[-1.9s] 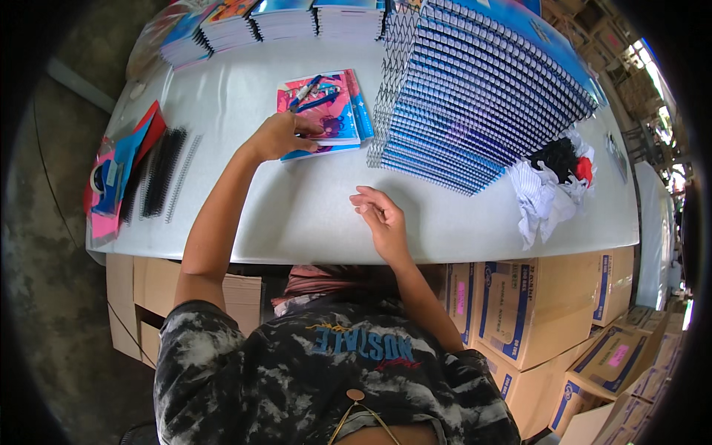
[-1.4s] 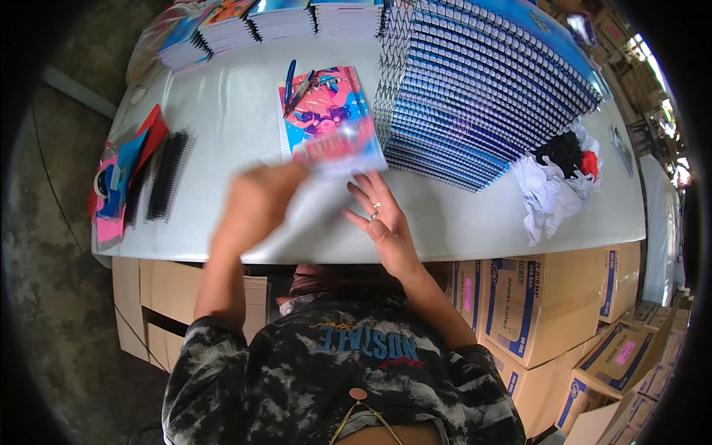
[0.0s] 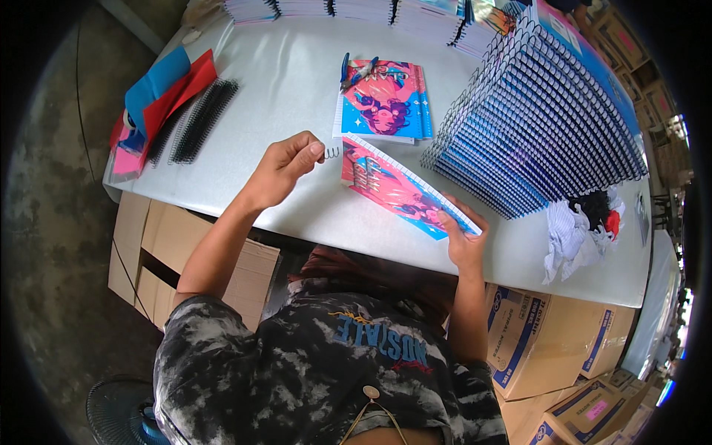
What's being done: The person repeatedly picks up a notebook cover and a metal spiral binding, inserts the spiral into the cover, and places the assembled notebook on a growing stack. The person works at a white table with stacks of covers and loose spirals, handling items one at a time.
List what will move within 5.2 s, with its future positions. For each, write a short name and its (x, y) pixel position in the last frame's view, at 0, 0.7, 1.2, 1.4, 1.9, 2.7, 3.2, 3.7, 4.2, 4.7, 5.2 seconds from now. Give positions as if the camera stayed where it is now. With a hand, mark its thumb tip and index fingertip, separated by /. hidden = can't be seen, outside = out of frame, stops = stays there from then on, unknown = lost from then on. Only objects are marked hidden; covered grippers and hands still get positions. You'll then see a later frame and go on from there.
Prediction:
pink and blue notebook: (400, 194) (403, 195) (402, 193) (403, 194) (390, 205) (365, 216) (377, 208) (369, 207) (379, 193) (363, 173) (339, 205)
black spiral coil: (317, 155) (321, 149) (285, 158) (302, 115) (314, 127) (294, 156) (341, 157) (336, 156) (358, 163) (376, 159) (379, 168)
left hand: (320, 144)/(320, 161) (342, 147)/(332, 159) (347, 124)/(337, 140) (347, 144)/(354, 119) (360, 182)/(356, 112) (346, 243)/(324, 183) (351, 270)/(372, 208) (388, 233)/(364, 118) (392, 264)/(407, 205) (372, 235)/(355, 162) (329, 165)/(336, 152)
right hand: (440, 213)/(441, 196) (440, 216)/(440, 198) (438, 218)/(436, 201) (437, 220)/(435, 203) (421, 228)/(415, 204) (391, 238)/(391, 216) (399, 226)/(402, 204) (381, 225)/(381, 202) (390, 218)/(393, 185) (332, 248)/(372, 155) (359, 177)/(374, 172)

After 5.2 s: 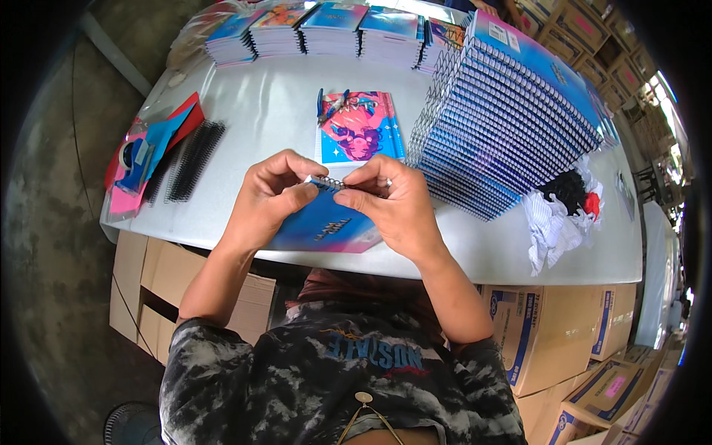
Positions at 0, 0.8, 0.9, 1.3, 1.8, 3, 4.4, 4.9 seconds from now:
pink and blue notebook: (325, 225) (566, 36) (555, 50) (556, 70) (538, 58) stops
pink and blue notebook: (356, 129) (356, 129) (356, 129) (356, 129) (357, 127) (386, 224) (384, 206) (384, 205)
black spiral coil: (356, 189) (503, 75) (515, 67) (520, 79) (527, 80) hidden hidden hidden
black spiral coil: hidden hidden hidden hidden hidden hidden (206, 143) (301, 175)
right hand: (339, 196)/(350, 191) (657, 163)/(640, 131) (634, 141)/(616, 117) (610, 122)/(596, 115) (515, 227)/(526, 217) (418, 230)/(422, 217) (418, 224)/(418, 204) (417, 218)/(416, 201)

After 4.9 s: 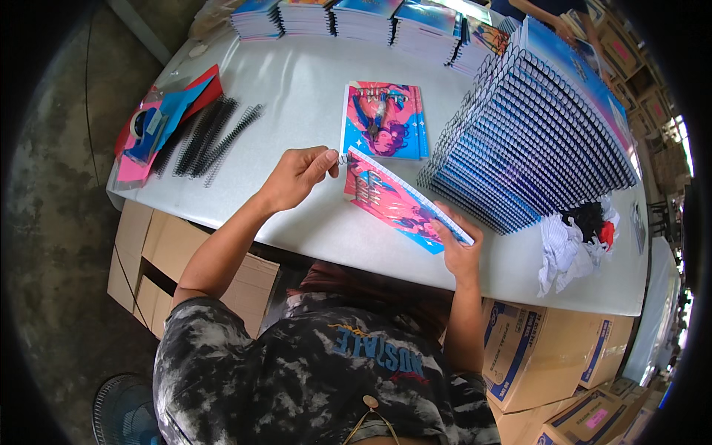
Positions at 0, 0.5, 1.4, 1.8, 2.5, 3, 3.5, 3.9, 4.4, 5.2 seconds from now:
pink and blue notebook: (400, 205) (399, 206) (397, 211) (393, 217) (365, 232) (375, 235) (366, 233) (374, 225) (359, 213) (346, 257)
black spiral coil: (317, 164) (291, 188) (315, 151) (319, 153) (290, 156) (313, 172) (324, 179) (342, 181) (344, 180) (391, 223)
left hand: (336, 153)/(329, 177) (335, 138)/(317, 164) (349, 165)/(353, 148) (334, 174)/(344, 148) (334, 229)/(301, 152) (356, 265)/(347, 198) (357, 264)/(352, 193) (365, 284)/(381, 241) (384, 283)/(401, 223) (322, 206)/(331, 192)
right hand: (433, 223)/(435, 205) (430, 227)/(429, 212) (428, 232)/(424, 214) (429, 240)/(422, 220) (397, 258)/(395, 237) (395, 251)/(396, 231) (394, 249)/(388, 228) (388, 245)/(388, 225) (380, 242)/(386, 213) (347, 230)/(355, 196)

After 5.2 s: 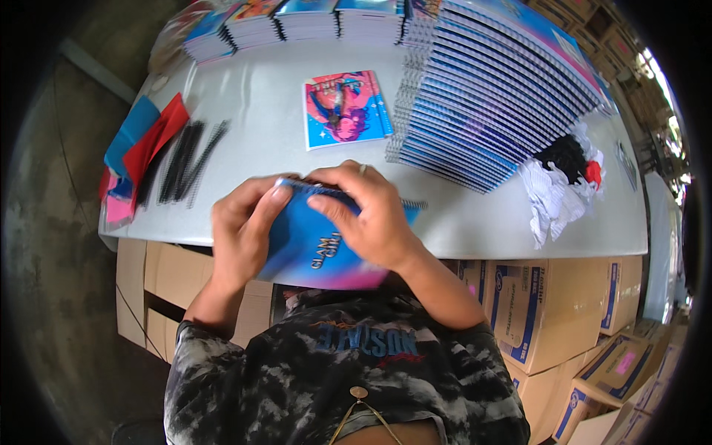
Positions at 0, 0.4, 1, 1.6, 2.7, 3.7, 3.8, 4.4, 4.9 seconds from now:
pink and blue notebook: (325, 243) (335, 234) (337, 237) outside (516, 20) (528, 16) stops
pink and blue notebook: (343, 110) (343, 110) (343, 110) (343, 110) (343, 110) (346, 131) (346, 139) (345, 236) (365, 243)
black spiral coil: (354, 196) (374, 203) (386, 215) hidden (518, 38) hidden hidden hidden hidden
blue-handled pliers: (332, 109) (332, 109) (332, 109) (332, 109) hidden (343, 111) (343, 119) (335, 213) (353, 116)
left hand: (284, 194)/(292, 180) (316, 189)/(328, 178) (320, 200)/(322, 190) unknown
right hand: (312, 212)/(313, 178) (341, 191)/(345, 187) (333, 212)/(346, 200) (629, 107)/(637, 99) (605, 83)/(595, 70) (374, 270)/(363, 271) (373, 269)/(362, 270) (367, 262)/(358, 266) (393, 279)/(378, 278)

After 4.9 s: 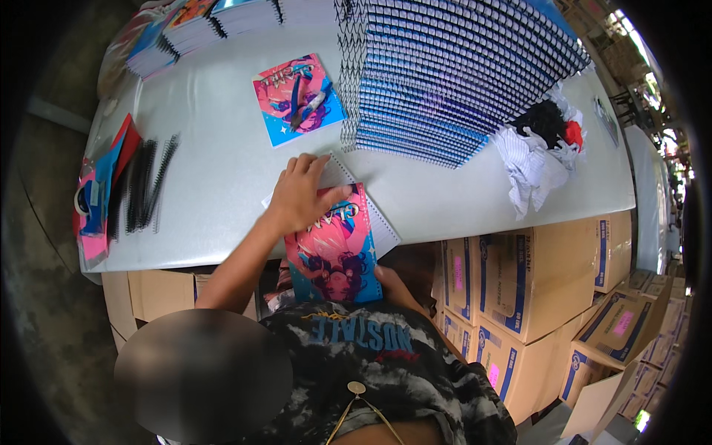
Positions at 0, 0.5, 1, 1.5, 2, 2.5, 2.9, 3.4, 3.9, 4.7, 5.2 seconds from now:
pink and blue notebook: (334, 239) (329, 225) (339, 180) (334, 183) (327, 184) (329, 178) (329, 176) (328, 184) (327, 187) (314, 223) (310, 215)
black spiral coil: hidden hidden hidden hidden (141, 181) (160, 166) (236, 167) (216, 193) (226, 152) (228, 175) (245, 172)
left hand: (336, 185)/(323, 155) (292, 192)/(277, 172) (293, 185)/(291, 164) (230, 173)/(228, 158) (150, 170)/(141, 178) (170, 150)/(174, 143) (248, 147)/(250, 171) (242, 131)/(235, 166) (257, 162)/(257, 135) (287, 233)/(243, 172) (307, 234)/(268, 175)
right hand: (370, 271)/(355, 269) (356, 254)/(349, 246) (369, 197)/(373, 182) (377, 195)/(374, 176) (377, 192)/(371, 172) (373, 193)/(373, 170) (374, 189)/(372, 169) (373, 196)/(366, 178) (368, 198)/(360, 180) (345, 227)/(338, 207) (345, 221)/(329, 205)

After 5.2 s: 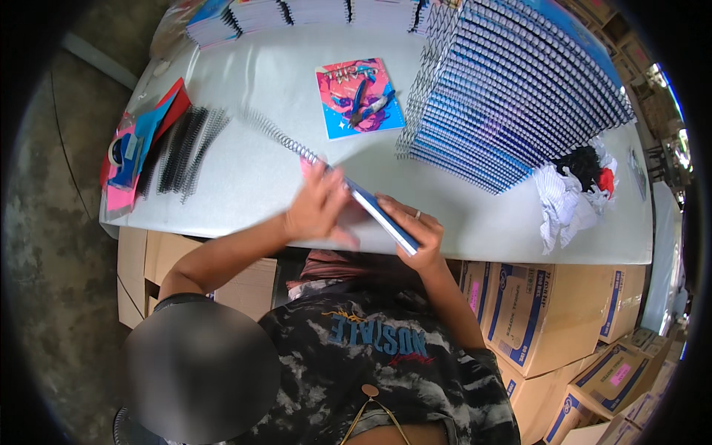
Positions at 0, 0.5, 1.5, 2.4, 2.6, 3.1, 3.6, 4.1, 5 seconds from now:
pink and blue notebook: (367, 207) (354, 211) (329, 179) (340, 209) (343, 204) (374, 156) (536, 10) (545, 22) (571, 32)
pink and blue notebook: (358, 98) (358, 98) (358, 98) (358, 98) (358, 98) (358, 98) (358, 98) (358, 98) (345, 167)
black spiral coil: (306, 154) (303, 177) (321, 162) (388, 179) (396, 180) (433, 148) (517, 26) (529, 32) (555, 44)
blue-handled pliers: (364, 107) (364, 107) (364, 107) (364, 107) (364, 107) (364, 107) (364, 107) (364, 107) (344, 179)
left hand: (352, 227)/(329, 161) (362, 215)/(340, 158) (379, 266)/(371, 200) (307, 174)/(304, 169) (312, 169)/(308, 163) (357, 138)/(349, 95) outside outside (365, 164)/(353, 118)
right hand: (392, 222)/(382, 203) (374, 223)/(370, 200) (356, 214)/(358, 185) (327, 187)/(339, 171) (331, 184)/(343, 167) (461, 165)/(496, 120) (652, 99)/(645, 87) (643, 114)/(632, 99) (355, 254)/(341, 260)

